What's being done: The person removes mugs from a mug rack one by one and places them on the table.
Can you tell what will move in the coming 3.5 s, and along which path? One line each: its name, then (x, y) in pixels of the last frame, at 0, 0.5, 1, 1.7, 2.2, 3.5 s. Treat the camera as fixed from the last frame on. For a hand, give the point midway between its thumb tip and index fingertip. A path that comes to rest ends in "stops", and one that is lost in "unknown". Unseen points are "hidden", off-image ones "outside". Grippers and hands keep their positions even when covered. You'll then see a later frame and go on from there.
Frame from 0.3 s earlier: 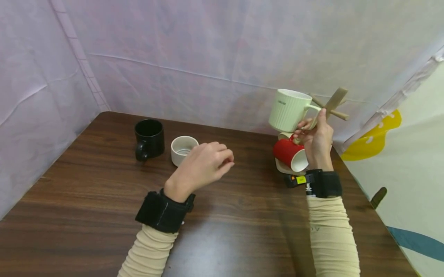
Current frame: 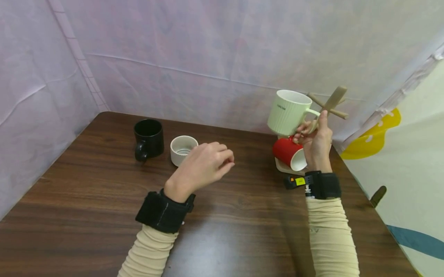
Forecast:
pale green ribbed mug: (289, 112) (287, 118) (287, 124) (286, 132) (286, 136) (283, 140)
left hand: (230, 163) (232, 166) (236, 169) (239, 172) (241, 174) (238, 171)
right hand: (313, 122) (312, 129) (313, 137) (313, 146) (313, 150) (310, 153)

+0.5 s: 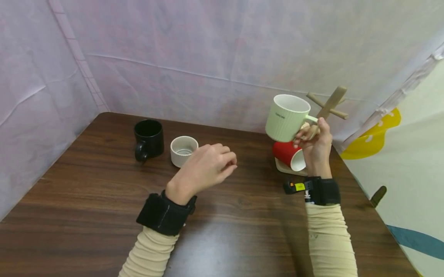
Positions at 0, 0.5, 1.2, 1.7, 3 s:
pale green ribbed mug: (287, 118) (287, 124) (286, 132) (286, 136) (283, 141)
left hand: (232, 166) (236, 169) (239, 172) (241, 174) (238, 171)
right hand: (312, 129) (313, 137) (313, 146) (313, 150) (310, 153)

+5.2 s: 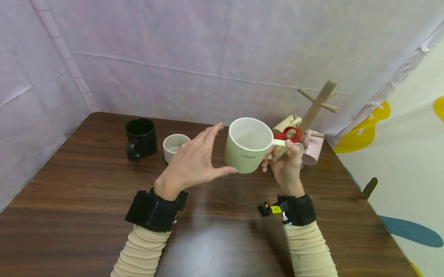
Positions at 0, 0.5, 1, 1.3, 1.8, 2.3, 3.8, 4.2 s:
pale green ribbed mug: (248, 145) (240, 148) (236, 149) (236, 150) (235, 150) (233, 150) (225, 141) (224, 140)
right hand: (279, 151) (270, 153) (267, 154) (266, 155) (265, 154) (263, 152) (278, 139) (298, 137)

